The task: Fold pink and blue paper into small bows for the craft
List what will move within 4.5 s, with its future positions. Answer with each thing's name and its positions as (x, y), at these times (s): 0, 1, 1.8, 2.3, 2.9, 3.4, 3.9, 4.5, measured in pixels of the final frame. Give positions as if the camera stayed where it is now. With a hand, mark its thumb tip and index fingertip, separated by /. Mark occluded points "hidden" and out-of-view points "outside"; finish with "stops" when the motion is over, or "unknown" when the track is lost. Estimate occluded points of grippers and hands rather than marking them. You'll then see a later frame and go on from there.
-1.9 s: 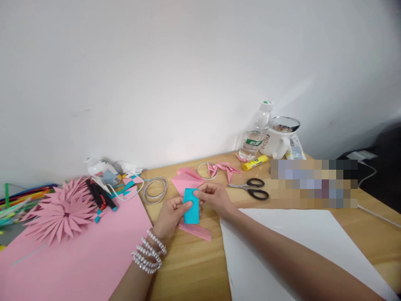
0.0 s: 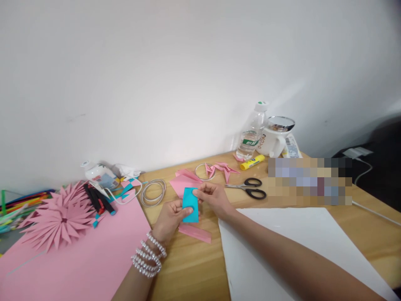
left hand: (194, 208)/(197, 204) (193, 207)/(193, 207) (192, 205)/(187, 207) (193, 211)/(191, 212) (190, 212)/(189, 213) (187, 210)/(184, 212) (190, 208)/(185, 210) (182, 205)/(186, 206)
right hand: (195, 192)/(198, 195) (196, 191)/(197, 196) (191, 202)/(192, 194) (189, 208)/(190, 207) (195, 205)/(188, 207) (199, 200)/(189, 197) (190, 210)/(192, 199) (190, 210)/(190, 207)

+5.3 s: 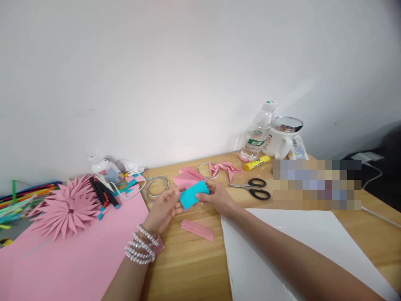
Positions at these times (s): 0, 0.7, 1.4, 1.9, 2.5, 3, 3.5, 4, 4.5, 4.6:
blue folded paper: (194, 194) (190, 195) (188, 196) (189, 201) (190, 199) (189, 204) (192, 202) (194, 206) stops
left hand: (184, 196)/(187, 189) (188, 202)/(187, 188) (190, 205)/(187, 189) (185, 196)/(187, 193) (188, 198)/(189, 196) (184, 199)/(187, 195) (188, 199)/(190, 195) stops
right hand: (196, 197)/(198, 191) (195, 203)/(192, 190) (195, 206)/(191, 189) (194, 200)/(192, 191) (196, 197)/(194, 198) (198, 191)/(192, 194) (195, 196)/(193, 196) stops

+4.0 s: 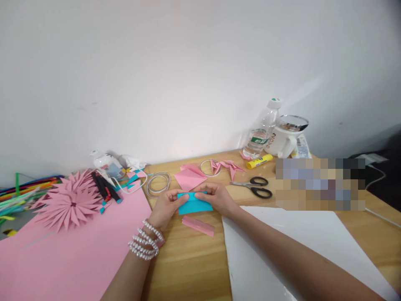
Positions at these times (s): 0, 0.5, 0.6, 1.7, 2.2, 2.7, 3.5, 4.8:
right hand: (196, 196)/(194, 193) (197, 195)/(195, 193) (197, 195)/(195, 193) (199, 190)/(196, 191) (198, 198)/(194, 194) (197, 198)/(194, 194) (196, 197)/(195, 196) (206, 196)/(193, 197)

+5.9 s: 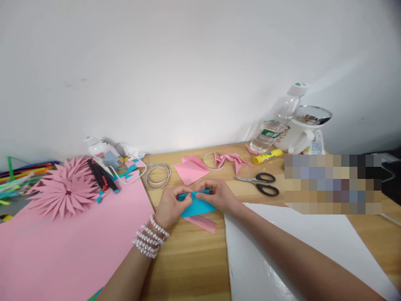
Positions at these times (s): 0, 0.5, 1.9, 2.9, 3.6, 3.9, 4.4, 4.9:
blue folded paper: (197, 203) (199, 200) (194, 192) (194, 201) (190, 189) (190, 189) stops
left hand: (191, 197)/(195, 196) (186, 196)/(193, 194) (189, 191)/(190, 185) (195, 195)/(194, 198) (189, 188)/(189, 180) (191, 192)/(190, 181) (190, 187)/(194, 187) (193, 192)/(194, 186)
right hand: (197, 196)/(197, 195) (198, 195)/(198, 192) (206, 185)/(199, 184) (198, 191)/(198, 192) (198, 197)/(198, 173) (198, 196)/(199, 193) (197, 194)/(197, 190) (198, 190)/(202, 186)

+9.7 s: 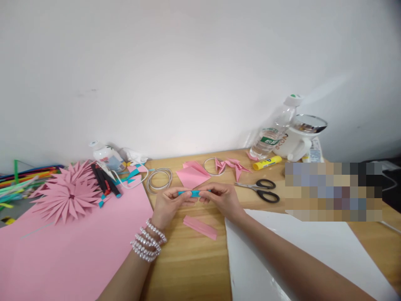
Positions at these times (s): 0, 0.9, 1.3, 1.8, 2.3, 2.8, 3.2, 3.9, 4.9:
left hand: (192, 194)/(193, 192) (195, 199)/(198, 198) (197, 199)/(199, 197) (193, 195)/(193, 195) (192, 194)/(190, 195) (189, 191)/(187, 192) (194, 194)/(192, 194) (187, 195)/(191, 189) (193, 197)/(191, 185)

